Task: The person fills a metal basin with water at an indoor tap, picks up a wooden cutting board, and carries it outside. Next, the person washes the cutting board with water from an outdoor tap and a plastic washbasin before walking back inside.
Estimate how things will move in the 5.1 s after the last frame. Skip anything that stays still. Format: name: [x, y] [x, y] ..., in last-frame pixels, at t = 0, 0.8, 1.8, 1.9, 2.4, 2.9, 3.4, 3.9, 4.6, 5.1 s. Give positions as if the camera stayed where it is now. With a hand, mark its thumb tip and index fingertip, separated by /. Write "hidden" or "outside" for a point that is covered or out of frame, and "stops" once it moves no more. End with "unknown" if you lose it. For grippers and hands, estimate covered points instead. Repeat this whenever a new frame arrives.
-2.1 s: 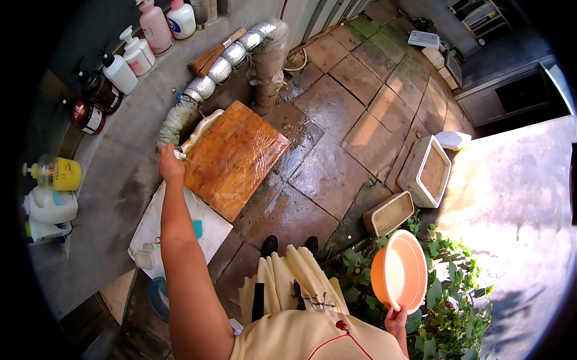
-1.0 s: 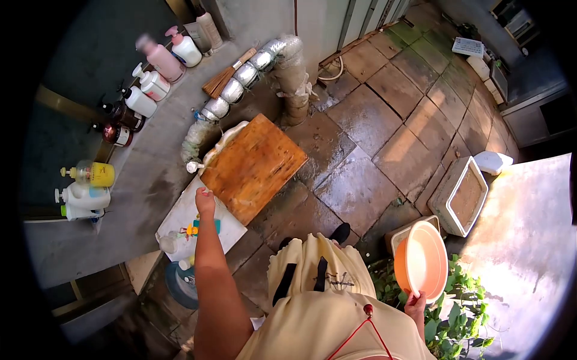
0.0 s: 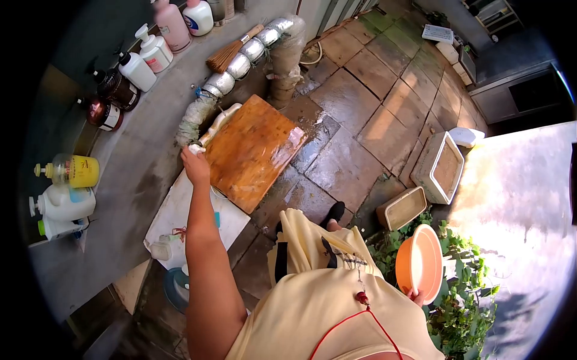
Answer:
orange plastic washbasin: [420, 265] [448, 182] [463, 145] [461, 145] [467, 78] [450, 34] outside outside outside outside
white tap handle: [194, 148] [217, 139] hidden hidden hidden hidden hidden hidden hidden hidden
left hand: [199, 151]/[187, 146] [319, 179]/[318, 177] [432, 60]/[431, 60] [446, 62]/[445, 61] [429, 58]/[424, 63] [402, 13]/[400, 13] [411, 39]/[410, 41] [407, 33]/[406, 35] [406, 16]/[404, 19] [409, 19]/[408, 23]
right hand: [419, 288]/[413, 286] [447, 207]/[445, 207] [458, 157]/[456, 157] [455, 155]/[453, 155] [470, 91]/[468, 91] [457, 46]/[455, 46] outside outside outside outside

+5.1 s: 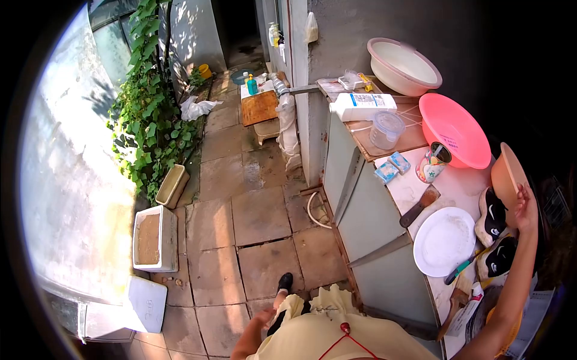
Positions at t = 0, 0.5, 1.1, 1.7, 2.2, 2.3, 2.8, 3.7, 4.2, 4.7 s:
orange plastic washbasin: [509, 183] [473, 262] hidden hidden hidden hidden hidden hidden hidden hidden
left hand: [276, 310]/[275, 310] [256, 325]/[260, 330] outside [166, 342]/[171, 341] outside outside outside unknown
right hand: [526, 182]/[520, 185] [369, 224]/[359, 214] [231, 308]/[232, 301] [164, 281]/[169, 279] [118, 319]/[121, 318] [122, 323]/[125, 322] [115, 339]/[118, 338] outside/[110, 359] unknown

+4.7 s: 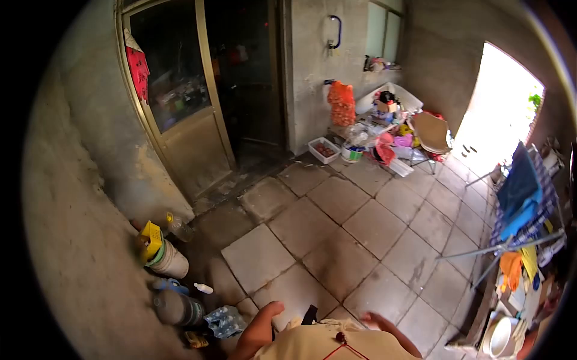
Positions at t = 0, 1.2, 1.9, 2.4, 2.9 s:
left hand: [284, 307]/[283, 310] [237, 173]/[238, 176] [223, 112]/[222, 113] [217, 134]/[217, 136] [193, 129]/[193, 130]
right hand: [360, 319]/[360, 316] [298, 151]/[301, 153] [263, 117]/[264, 121] [219, 102]/[218, 105] [223, 108]/[225, 110]

